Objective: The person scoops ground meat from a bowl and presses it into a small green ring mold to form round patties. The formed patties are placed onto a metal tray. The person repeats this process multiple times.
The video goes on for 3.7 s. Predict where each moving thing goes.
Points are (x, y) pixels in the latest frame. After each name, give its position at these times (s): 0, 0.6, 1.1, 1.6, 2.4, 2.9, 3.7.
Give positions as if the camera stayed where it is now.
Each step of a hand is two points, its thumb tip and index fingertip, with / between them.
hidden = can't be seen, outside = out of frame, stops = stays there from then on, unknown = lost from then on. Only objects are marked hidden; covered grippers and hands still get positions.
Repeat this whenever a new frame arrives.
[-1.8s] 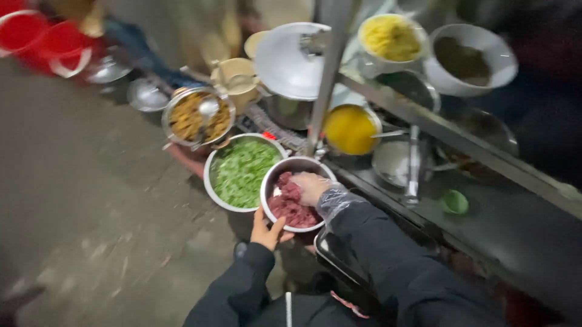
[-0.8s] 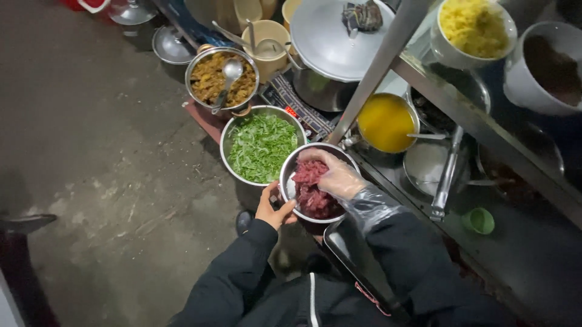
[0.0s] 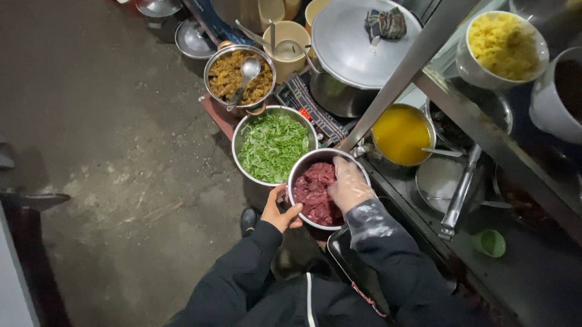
left hand: (300, 205)/(282, 185) (300, 205)/(283, 187) (300, 206)/(283, 187) (299, 204)/(283, 186) (301, 206)/(284, 187) (301, 207)/(283, 187) (300, 225)/(279, 203)
right hand: (334, 185)/(333, 162) (323, 202)/(319, 181) (308, 200)/(324, 167) (321, 199)/(313, 171) (312, 183)/(305, 175) (317, 193)/(328, 172) (477, 246)/(520, 231)

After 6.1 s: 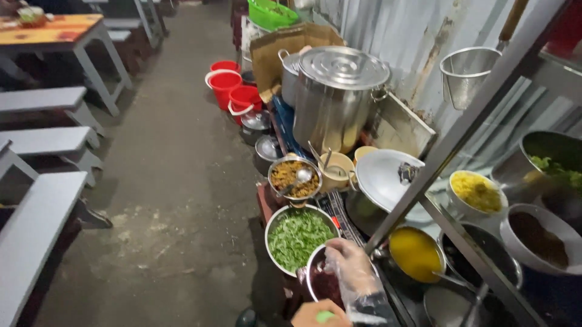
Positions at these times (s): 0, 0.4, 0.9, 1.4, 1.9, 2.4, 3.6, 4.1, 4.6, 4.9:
small green cup mold: (325, 316) (283, 268) (281, 275) (300, 281) (321, 286) (328, 288) (323, 286) (323, 280) (323, 284) (330, 290)
ground meat patty portion: hidden hidden hidden (337, 267) (321, 272) (330, 277) (328, 278) (325, 276) (323, 281) (329, 285)
left hand: (345, 318)/(345, 322) (287, 253)/(284, 252) (296, 284)/(285, 256) (310, 293)/(300, 261) (332, 297)/(326, 263) (337, 299)/(330, 263) (331, 280)/(328, 267) (329, 278)/(328, 262) (323, 281)/(327, 269) (327, 285)/(332, 272)
right hand: (327, 251)/(326, 243) (326, 277)/(317, 274) (328, 285)/(327, 269) (333, 268)/(333, 260) (327, 278)/(323, 262) (339, 281)/(364, 254) (329, 286)/(340, 274) (343, 271)/(353, 262) (390, 255)/(401, 245) (380, 261)/(391, 249)

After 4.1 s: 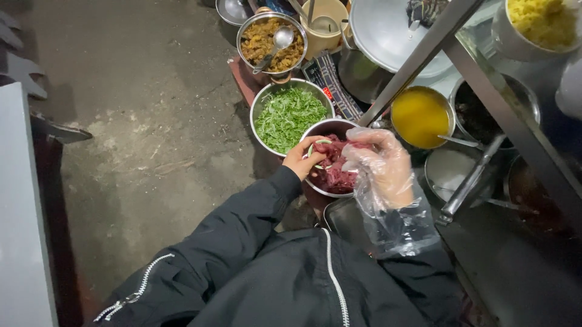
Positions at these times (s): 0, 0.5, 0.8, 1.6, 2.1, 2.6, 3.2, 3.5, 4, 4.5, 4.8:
small green cup mold: (321, 153) (321, 158) (328, 161) (306, 152) (299, 155) (309, 155) (321, 157) (319, 160) (314, 155) (305, 166) (320, 176)
ground meat patty portion: (323, 153) (321, 158) (328, 161) (306, 152) (299, 154) (309, 155) (322, 153) (319, 154) (315, 155) (328, 169) (336, 178)
left hand: (327, 155)/(325, 138) (320, 159)/(324, 146) (325, 162)/(330, 147) (301, 144)/(305, 139) (307, 159)/(297, 140) (299, 148)/(304, 140) (324, 156)/(322, 141) (320, 153)/(321, 143) (319, 162)/(311, 141) (311, 153)/(314, 145) (310, 157)/(312, 149)
right hand: (344, 150)/(355, 137) (412, 126)/(430, 110) (394, 134)/(411, 116) (364, 149)/(368, 134) (330, 159)/(332, 156) (349, 126)/(355, 117) (322, 151)/(323, 138) (318, 158)/(317, 143) (332, 146)/(336, 127) (301, 175)/(309, 146) (298, 184)/(307, 155)

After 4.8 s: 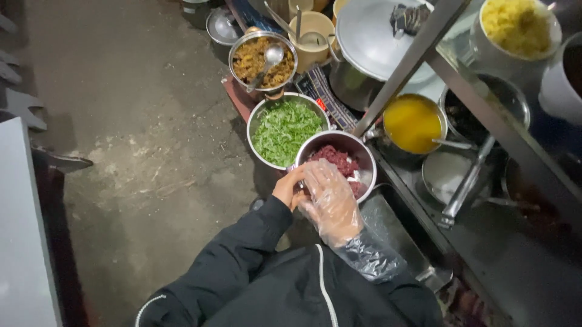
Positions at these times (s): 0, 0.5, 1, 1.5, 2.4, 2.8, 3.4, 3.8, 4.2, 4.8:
small green cup mold: (320, 189) (352, 207) (383, 242) (307, 216) (275, 132) (286, 167) (301, 175) (295, 178) (289, 178) (300, 177)
ground meat patty portion: (335, 191) (352, 207) (383, 242) (308, 216) (276, 132) (286, 167) (302, 175) (295, 176) (290, 178) (301, 177)
left hand: (308, 171)/(309, 163) (342, 201)/(353, 189) (380, 235)/(385, 228) (308, 210)/(309, 197) (284, 136)/(279, 126) (283, 161)/(284, 154) (294, 167)/(295, 160) (301, 176)/(292, 162) (290, 172)/(286, 163) (296, 167)/(296, 160)
right hand: (298, 200)/(305, 171) (443, 222)/(432, 190) (458, 268)/(453, 251) (333, 173)/(329, 163) (332, 174)/(336, 174) (336, 167)/(333, 160) (344, 159)/(351, 144) (336, 171)/(336, 156) (318, 165)/(322, 163) (338, 165)/(338, 170)

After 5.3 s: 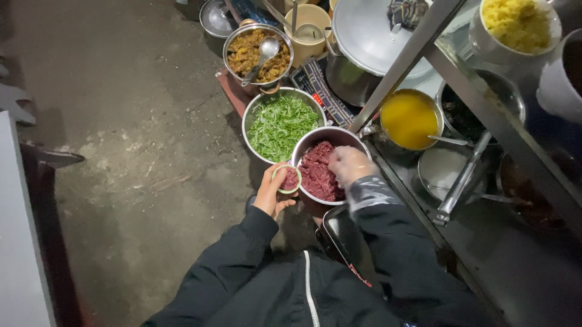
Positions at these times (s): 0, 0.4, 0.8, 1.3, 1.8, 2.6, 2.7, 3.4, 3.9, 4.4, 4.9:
small green cup mold: (286, 179) (299, 178) (300, 179) (308, 181) (316, 182) (326, 194) (330, 191) (382, 233) (419, 264) (419, 272) (417, 233)
ground meat patty portion: (288, 179) (299, 177) (300, 178) (308, 180) (317, 181) (327, 195) (330, 191) hidden hidden hidden (421, 267)
left hand: (285, 168)/(284, 164) (291, 167)/(296, 162) (288, 167)/(297, 163) (289, 168)/(305, 165) (314, 176)/(313, 164) (323, 182)/(326, 172) (324, 179)/(329, 171) (329, 183)/(339, 179) (425, 278)/(427, 252) (415, 279)/(426, 262) (425, 242)/(414, 222)
right hand: (329, 167)/(327, 167) (341, 161)/(340, 154) (342, 151)/(340, 142) (323, 169)/(320, 156) (326, 180)/(326, 167) (327, 192)/(328, 182) (344, 185)/(340, 175) (325, 232)/(334, 193) outside outside outside

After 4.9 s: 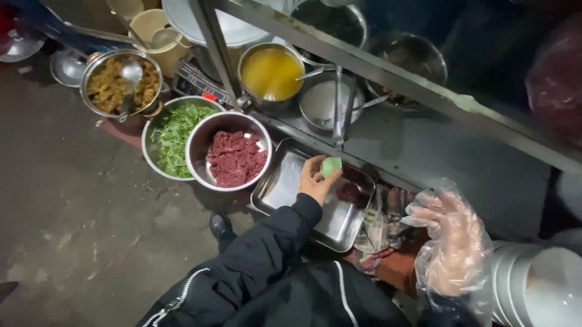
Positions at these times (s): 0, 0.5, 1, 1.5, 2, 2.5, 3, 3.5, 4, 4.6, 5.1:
small green cup mold: (331, 167) (192, 199) (173, 192) (190, 180) (192, 179) (193, 179) (199, 165) (215, 155) (225, 158) (225, 158) (219, 159)
ground meat patty portion: hidden hidden hidden hidden hidden hidden (198, 132) (198, 146) (218, 151) (222, 154) (214, 156)
left hand: (339, 170)/(326, 159) (182, 196)/(184, 192) (159, 188)/(165, 185) (175, 175)/(183, 174) (178, 175)/(184, 175) (178, 174)/(184, 175) (190, 162)/(188, 164) (199, 145)/(206, 145) (207, 148)/(218, 146) (217, 140)/(218, 136) (227, 154)/(217, 147)
right hand: (455, 215)/(444, 194) (238, 168)/(219, 143) (229, 156)/(219, 148) (232, 174)/(217, 174) (220, 157)/(212, 144) (221, 159)/(215, 159) (201, 142)/(193, 129) (215, 153)/(198, 147) (205, 155)/(199, 140) (211, 179)/(207, 157) (214, 170)/(214, 146)

